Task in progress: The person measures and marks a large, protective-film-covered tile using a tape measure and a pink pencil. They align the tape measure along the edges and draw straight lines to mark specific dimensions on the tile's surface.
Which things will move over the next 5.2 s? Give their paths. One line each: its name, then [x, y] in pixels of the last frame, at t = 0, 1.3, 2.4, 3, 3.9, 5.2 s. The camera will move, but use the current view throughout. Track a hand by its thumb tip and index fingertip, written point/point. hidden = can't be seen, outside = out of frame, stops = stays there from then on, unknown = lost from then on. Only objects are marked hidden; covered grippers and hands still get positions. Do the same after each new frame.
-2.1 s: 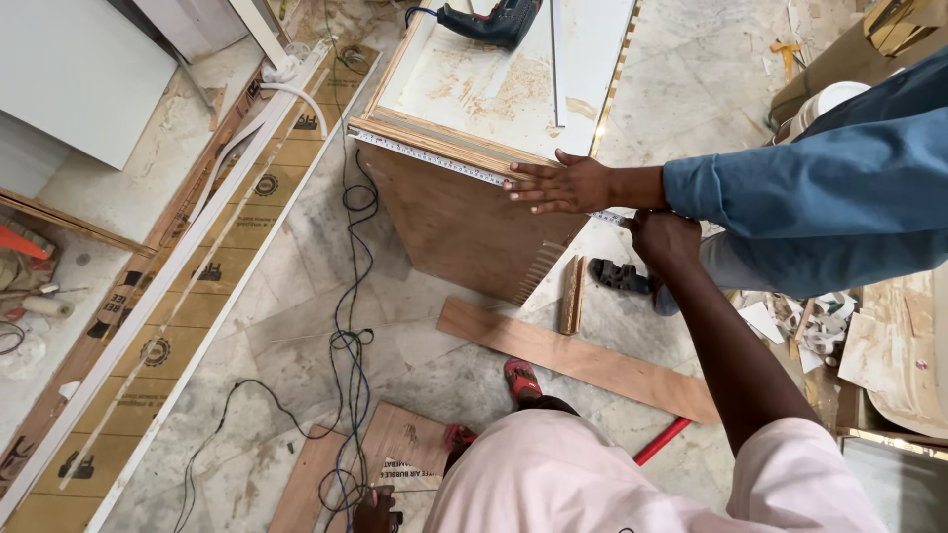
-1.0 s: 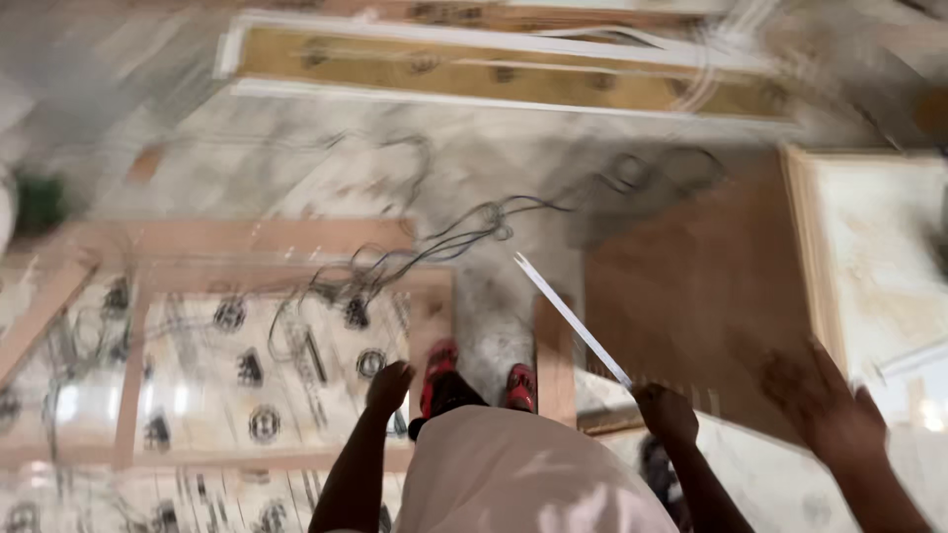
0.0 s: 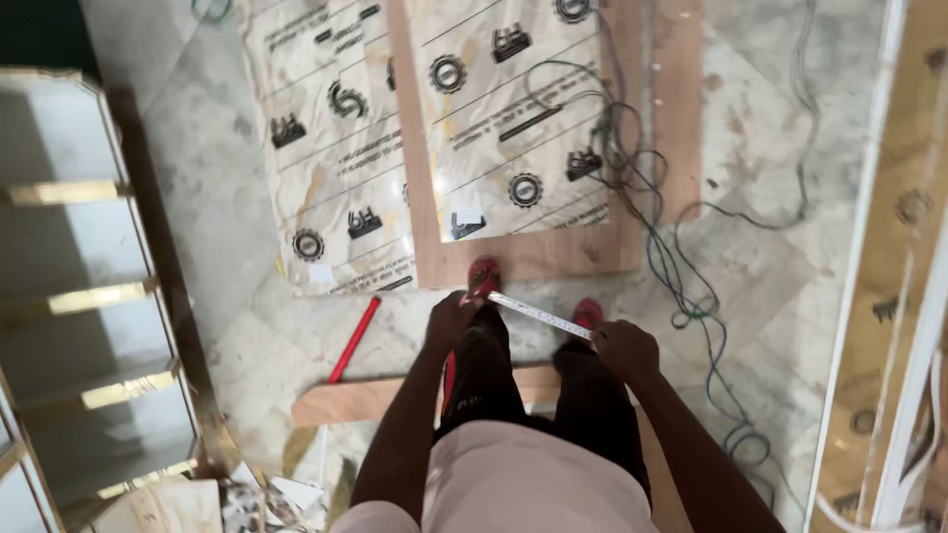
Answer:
blue and white tape measure: [600, 339] [591, 207] [601, 197] [604, 193] [617, 193] [630, 203]
pink pencil: [474, 293] [412, 240] [556, 234] [547, 234] [480, 240] [414, 231]
film-covered marble-pattern tile sheet: [507, 104] [507, 104] [507, 104] [507, 104] [507, 104] [454, 124]
left hand: [473, 306]/[468, 306] [417, 235]/[412, 233] [575, 232]/[575, 213] [562, 229]/[563, 211] [496, 235]/[496, 237] [426, 220]/[419, 213]
right hand: [595, 339]/[603, 340] [582, 207]/[592, 210] [591, 198]/[611, 186] [596, 193]/[614, 187] [613, 193]/[619, 190] [609, 189]/[631, 198]

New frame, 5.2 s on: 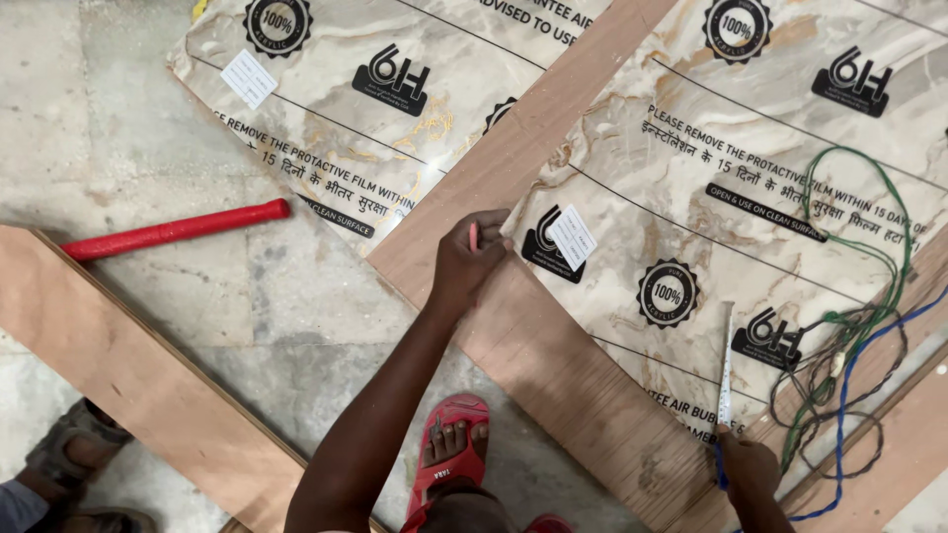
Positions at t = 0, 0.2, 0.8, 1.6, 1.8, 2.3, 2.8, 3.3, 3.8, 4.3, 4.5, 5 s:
blue and white tape measure: [721, 462] [722, 463] [721, 465] [731, 468] [736, 457] [708, 447] [725, 435] [734, 438] [728, 430] [702, 417] [664, 407] [607, 402]
pink pencil: [472, 237] [486, 249] [499, 258] [476, 276] [494, 274] [473, 221] [439, 192] [424, 199] [421, 197] [428, 188] [471, 265] [439, 312]
film-covered marble-pattern tile sheet: [741, 185] [749, 188] [755, 188] [748, 208] [750, 216] [717, 182] [793, 213] [799, 214] [797, 203] [852, 196] [878, 199] [862, 225]
left hand: [510, 245]/[507, 218] [525, 252]/[521, 225] [527, 253]/[531, 230] [480, 209]/[486, 214] [488, 208]/[496, 227] [491, 171]/[487, 178] [457, 137]/[456, 143] [446, 151]/[445, 157] [443, 149]/[443, 156] [438, 126]/[440, 136] [493, 205]/[490, 218] [461, 259]/[457, 269]
right hand: [716, 421]/[723, 453] [715, 423]/[721, 458] [716, 425]/[719, 463] [742, 436]/[725, 443] [750, 432]/[740, 437] [733, 414]/[715, 403] [768, 402]/[735, 375] [778, 399]/[742, 376] [771, 392]/[739, 370] [726, 374]/[707, 366] [681, 362]/[665, 350] [616, 355]/[603, 355]

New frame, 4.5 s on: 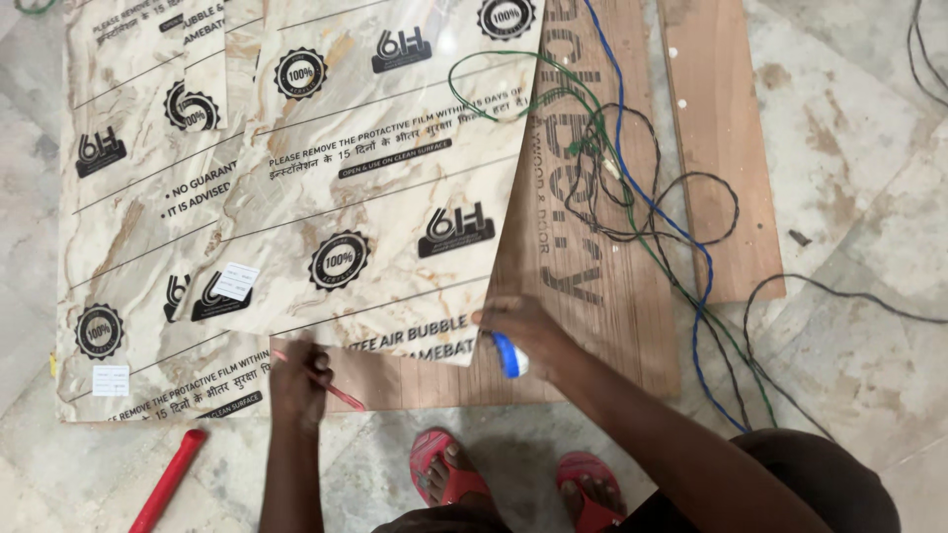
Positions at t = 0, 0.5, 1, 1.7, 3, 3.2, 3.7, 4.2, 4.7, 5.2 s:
blue and white tape measure: [508, 354] [486, 385] [483, 387] [483, 369] [522, 470] [554, 420] [628, 307] [648, 378] [636, 458] [539, 469]
pink pencil: [321, 382] [293, 433] [368, 458] [317, 479] outside outside outside [228, 480] [227, 333] [265, 263]
film-covered marble-pattern tile sheet: [393, 148] [369, 180] [400, 197] [381, 216] [306, 346] [313, 344] [288, 335] [315, 302] [356, 227] [395, 176]
left hand: [297, 336]/[306, 344] [276, 389]/[282, 397] [355, 411]/[350, 427] [310, 434]/[307, 435] [287, 515]/[295, 518] [247, 522]/[256, 523] [205, 525]/[207, 525] [204, 450]/[202, 468] [212, 296]/[203, 300] [273, 237]/[273, 231]
right hand: [476, 316]/[473, 316] [452, 350]/[454, 357] [449, 355]/[445, 359] [464, 331]/[461, 337] [473, 485]/[483, 482] [536, 373]/[534, 364] [584, 292]/[589, 292] [602, 368]/[618, 368] [586, 435]/[600, 442] [505, 432]/[512, 450]

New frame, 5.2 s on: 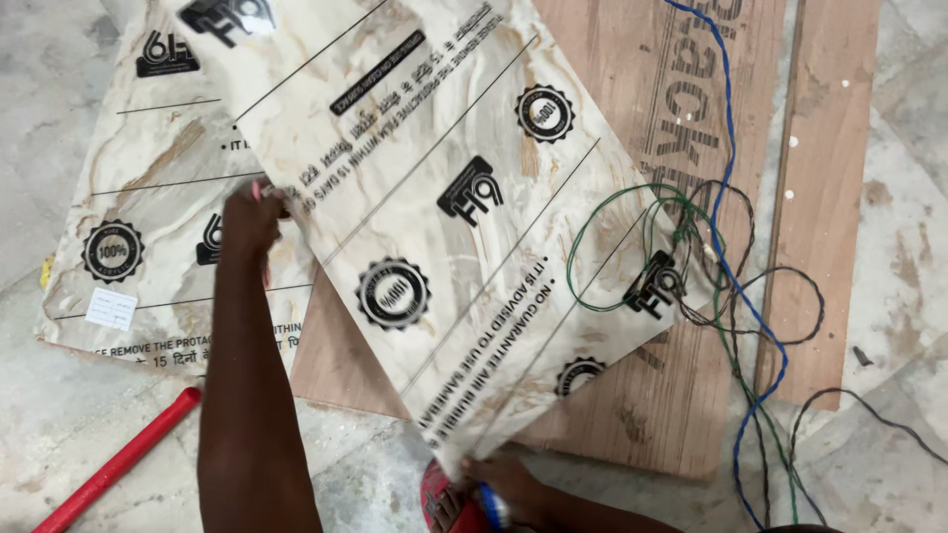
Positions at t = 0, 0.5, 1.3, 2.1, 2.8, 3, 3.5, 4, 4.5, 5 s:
blue and white tape measure: [490, 506] [430, 474] [414, 469] [410, 465] [470, 424] [528, 398] [491, 385] [451, 379] [451, 371] [478, 382]
pink pencil: [261, 222] [322, 442] [344, 432] [334, 441] [223, 420] [165, 419] [120, 435] [165, 447] [170, 442] [163, 438]
film-covered marble-pattern tile sheet: [430, 170] [474, 187] [439, 228] [424, 239] [396, 242] [379, 249] [362, 204] [349, 193] [354, 188] [356, 185]
left hand: [279, 197]/[278, 188] [341, 389]/[353, 389] [352, 396]/[359, 387] [341, 402]/[348, 382] [221, 365]/[224, 351] [166, 363]/[173, 347] [116, 381]/[121, 380] [159, 397]/[158, 387] [164, 393]/[162, 384] [156, 392]/[148, 385]
right hand: [465, 461]/[466, 480] [409, 426]/[405, 435] [400, 411]/[386, 425] [399, 410]/[389, 422] [473, 378]/[454, 387] [565, 356]/[535, 352] [496, 337]/[495, 325] [425, 359]/[462, 318] [425, 352]/[468, 317] [489, 336]/[509, 330]

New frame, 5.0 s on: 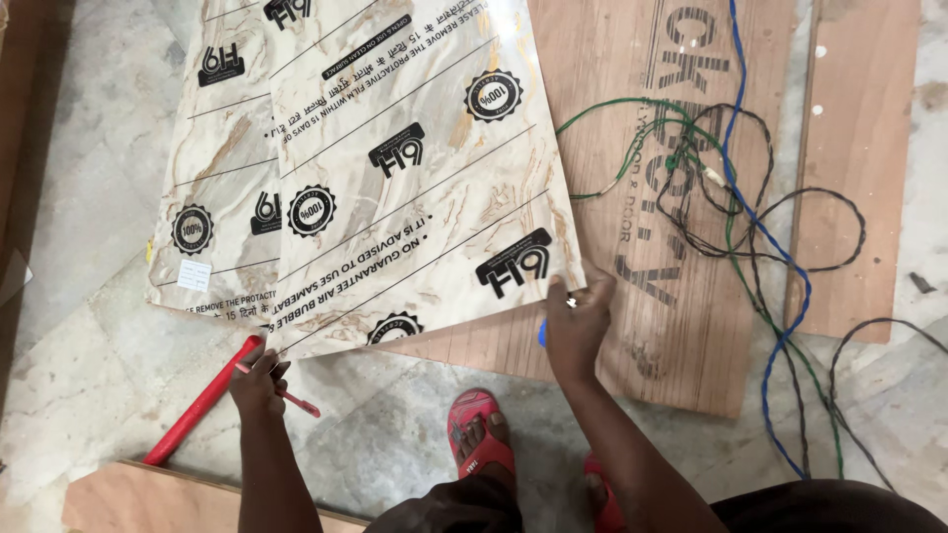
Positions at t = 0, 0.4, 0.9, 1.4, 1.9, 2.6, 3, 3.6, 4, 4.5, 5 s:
blue and white tape measure: [548, 329] [579, 332] [659, 288] [671, 273] [655, 271] [660, 267] [761, 334] [920, 436] [808, 408] [717, 166] [593, 375]
pink pencil: [281, 392] [287, 391] [313, 390] [300, 388] [287, 386] [422, 426] [449, 364] [368, 264] [260, 347] [409, 442] [457, 345]
film-covered marble-pattern tile sheet: [407, 141] [402, 132] [415, 127] [402, 123] [384, 117] [420, 106] [521, 83] [566, 151] [433, 192] [343, 259] [430, 171]
left hand: [271, 354]/[265, 348] [270, 353]/[263, 347] [278, 339]/[295, 334] [278, 336]/[298, 332] [277, 341]/[294, 336] [430, 383]/[432, 383] [449, 315]/[463, 311] [360, 220]/[366, 238] [248, 301]/[246, 319] [361, 398]/[367, 402] [454, 326]/[467, 317]
right hand: [556, 279]/[579, 271] [592, 290]/[606, 285] [668, 240]/[658, 240] [664, 224]/[660, 230] [650, 252]/[642, 234] [650, 202]/[647, 201] [726, 290]/[743, 276] [859, 369]/[882, 380] [747, 342]/[775, 354] [666, 84]/[692, 51] [568, 339]/[568, 334]

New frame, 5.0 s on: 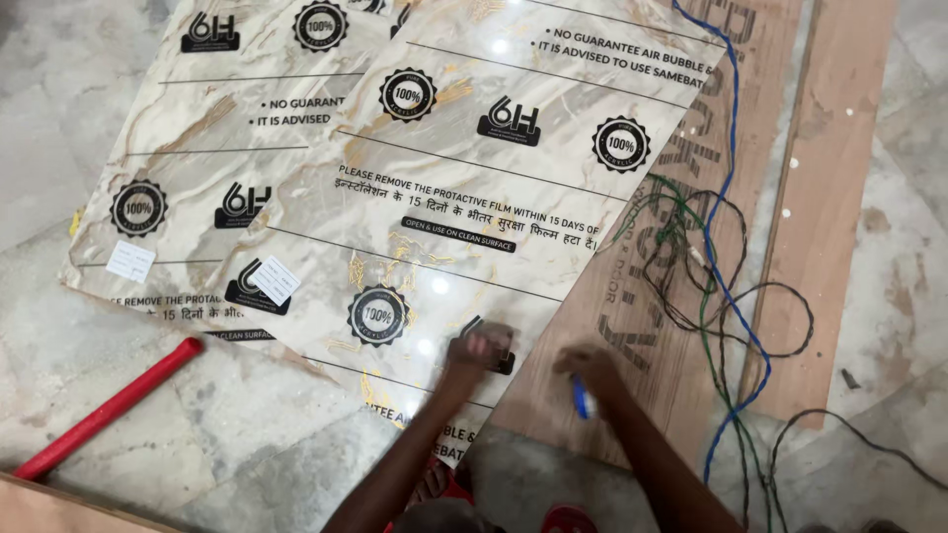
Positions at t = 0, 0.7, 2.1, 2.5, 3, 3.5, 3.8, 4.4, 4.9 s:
blue and white tape measure: [582, 397] [545, 379] hidden hidden [646, 384] [640, 396] [646, 385] [500, 355] [481, 348]
pink pencil: [477, 345] [343, 401] hidden [332, 347] [339, 297] [336, 292] [338, 294] [468, 417] [438, 395]
film-covered marble-pattern tile sheet: [474, 185] [487, 179] [531, 155] [539, 138] [531, 145] [541, 152] [542, 162] [502, 208] [502, 208]
tangle of green, black and blue cables: [704, 266] [704, 266] [825, 361] [842, 319] stops
left hand: [479, 326]/[489, 320] [360, 354]/[348, 369] [446, 332]/[448, 330] [376, 293]/[356, 279] [358, 294]/[350, 292] [354, 290]/[348, 291] [351, 294]/[347, 291] [491, 349]/[503, 355] [466, 349]/[471, 356]
right hand: [564, 361]/[561, 358] [540, 340]/[547, 330] [765, 326]/[766, 315] [629, 325]/[646, 329] [646, 336]/[654, 347] [638, 353]/[652, 361] [653, 341]/[662, 344] [497, 311]/[497, 314] [464, 349]/[468, 332]

